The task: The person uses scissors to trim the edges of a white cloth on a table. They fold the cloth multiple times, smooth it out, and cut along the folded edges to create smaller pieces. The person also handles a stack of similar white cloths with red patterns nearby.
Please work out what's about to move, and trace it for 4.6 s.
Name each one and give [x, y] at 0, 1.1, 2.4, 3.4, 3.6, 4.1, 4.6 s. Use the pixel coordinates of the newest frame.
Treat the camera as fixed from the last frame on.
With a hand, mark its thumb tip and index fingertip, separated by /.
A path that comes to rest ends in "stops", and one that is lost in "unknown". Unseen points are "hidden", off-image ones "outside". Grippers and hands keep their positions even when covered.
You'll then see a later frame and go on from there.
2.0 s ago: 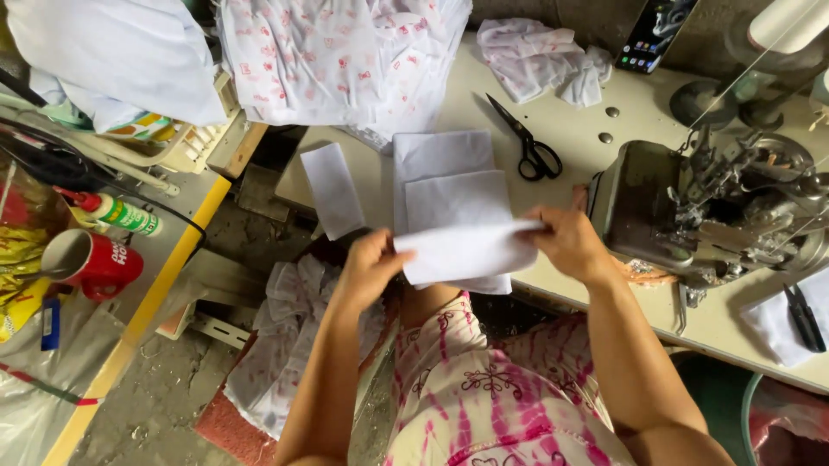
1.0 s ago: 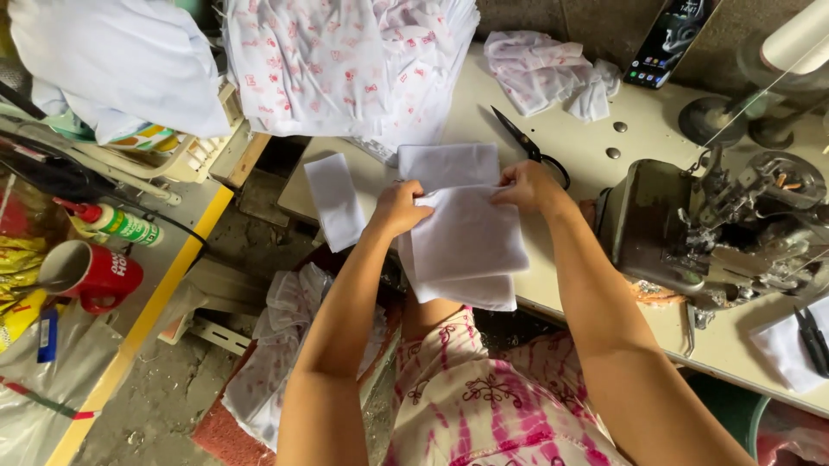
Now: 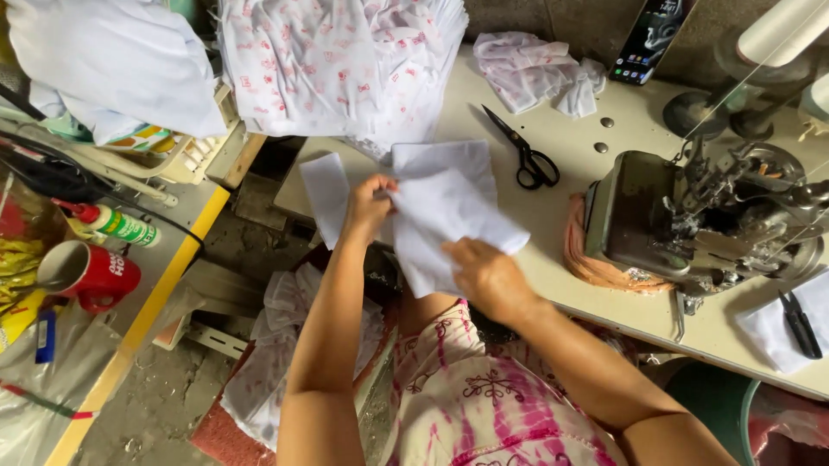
folded white cloth: [453, 217] [440, 236] [448, 224] [436, 222] [434, 220] [447, 229] [458, 224]
left hand: [397, 198]/[398, 188] [413, 241]/[375, 230] [412, 228]/[394, 220] [472, 195]/[477, 165] [482, 192]/[479, 171] [469, 191]/[464, 178] [425, 193]/[427, 184]
right hand: [455, 273]/[447, 260] [469, 226]/[469, 212] [491, 226]/[510, 207] [459, 245]/[475, 210] [468, 249]/[483, 212] [471, 245]/[492, 226] [499, 197]/[499, 179]

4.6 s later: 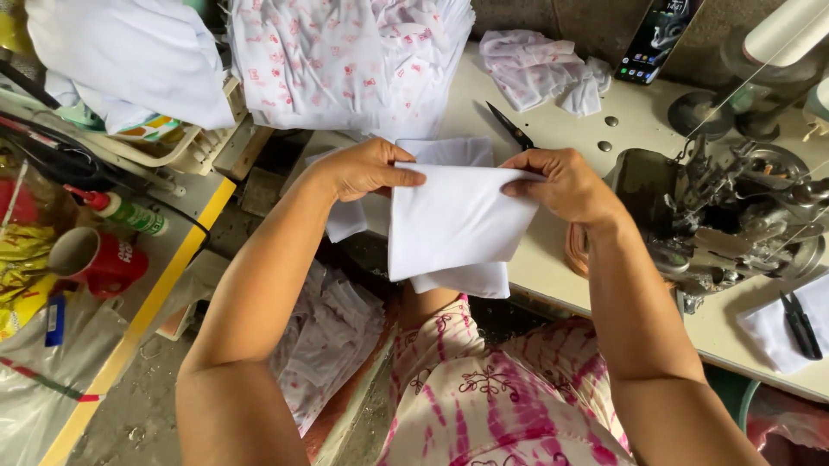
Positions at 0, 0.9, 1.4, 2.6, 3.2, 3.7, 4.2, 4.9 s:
folded white cloth: [460, 217] [461, 249] [461, 233] [463, 227] [469, 230] [452, 198] [452, 179] [488, 216]
large black scissors: [522, 140] [522, 140] [522, 140] [522, 140] [532, 148] [539, 269] [577, 341] [583, 350]
left hand: [427, 186]/[430, 177] [427, 279]/[420, 273] [419, 222]/[409, 221] [474, 241]/[470, 214] [468, 240]/[460, 219] [440, 189]/[419, 132] [445, 189]/[415, 131] [504, 264]/[460, 172]
right hand: [501, 191]/[501, 173] [504, 268]/[501, 258] [502, 213]/[512, 221] [498, 218]/[506, 193] [531, 176]/[540, 168] [531, 279]/[531, 290] [646, 383]/[561, 382] [654, 375]/[565, 370]

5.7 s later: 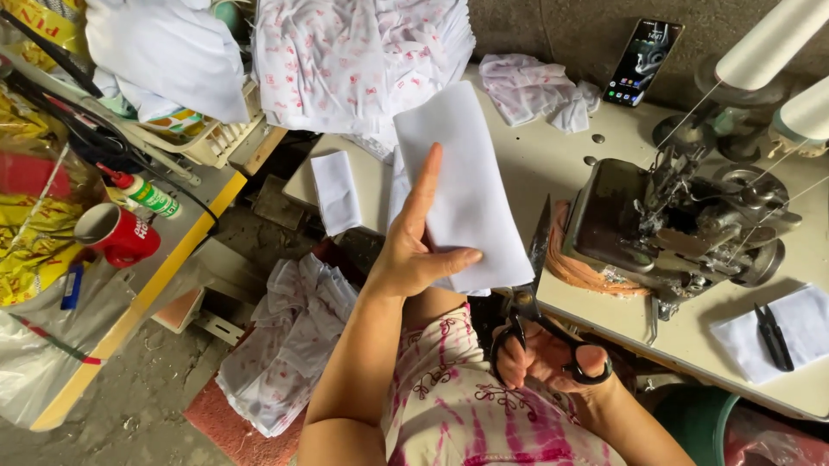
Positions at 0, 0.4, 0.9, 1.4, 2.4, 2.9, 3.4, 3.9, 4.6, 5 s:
folded white cloth: [466, 192] [473, 190] [487, 199] [500, 214] [527, 221] [529, 228] [534, 236] [535, 249] [527, 262] [454, 204]
large black scissors: [526, 303] [534, 305] [541, 299] [543, 315] [580, 340] [583, 323] [581, 307] [585, 264] [575, 261] [609, 237]
left hand: [476, 252]/[435, 155] [482, 251]/[442, 155] [482, 239]/[455, 169] [453, 220]/[451, 188] [506, 248]/[489, 156] [517, 256]/[494, 153] [516, 262]/[501, 167] [512, 268]/[507, 187] [506, 281]/[502, 206] [443, 231]/[410, 178]
right hand: [601, 357]/[523, 358] [578, 354]/[544, 369] [582, 349]/[553, 363] [579, 361]/[522, 344] [604, 378]/[540, 367] [560, 383]/[532, 358] [591, 358]/[531, 338] [615, 331]/[528, 280] [595, 324]/[566, 331] [593, 302]/[593, 308]

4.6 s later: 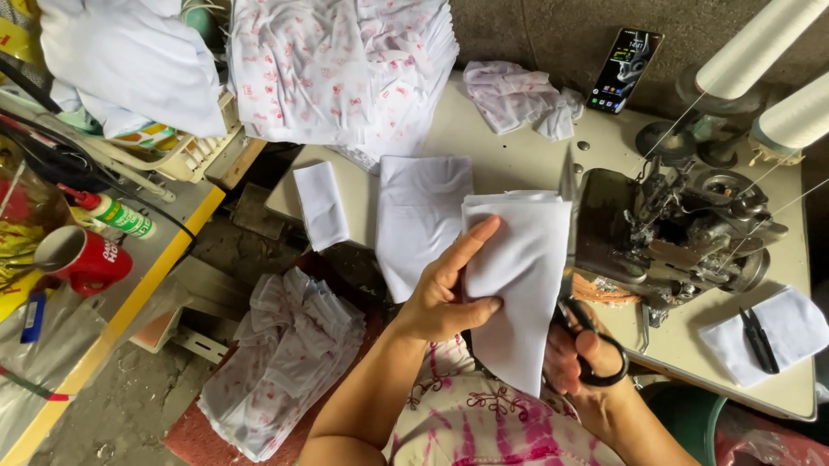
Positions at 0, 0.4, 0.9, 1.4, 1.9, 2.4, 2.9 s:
folded white cloth: [518, 282] [440, 220] [429, 235] [437, 237] [431, 195] [414, 173] [415, 182]
large black scissors: [567, 282] [601, 256] [575, 261] [555, 271] [529, 307] [510, 314] [505, 320]
left hand: [497, 302]/[491, 226] [430, 248]/[394, 194] [463, 263]/[468, 231] [434, 249]/[425, 223] [426, 175]/[411, 142] [399, 173]/[380, 124] [398, 180]/[379, 134]
right hand: [587, 342]/[558, 348] [583, 317]/[583, 322] [559, 309]/[564, 321] [535, 311]/[543, 328] [562, 356]/[544, 357] [566, 373]/[523, 378] [569, 378]/[516, 380]

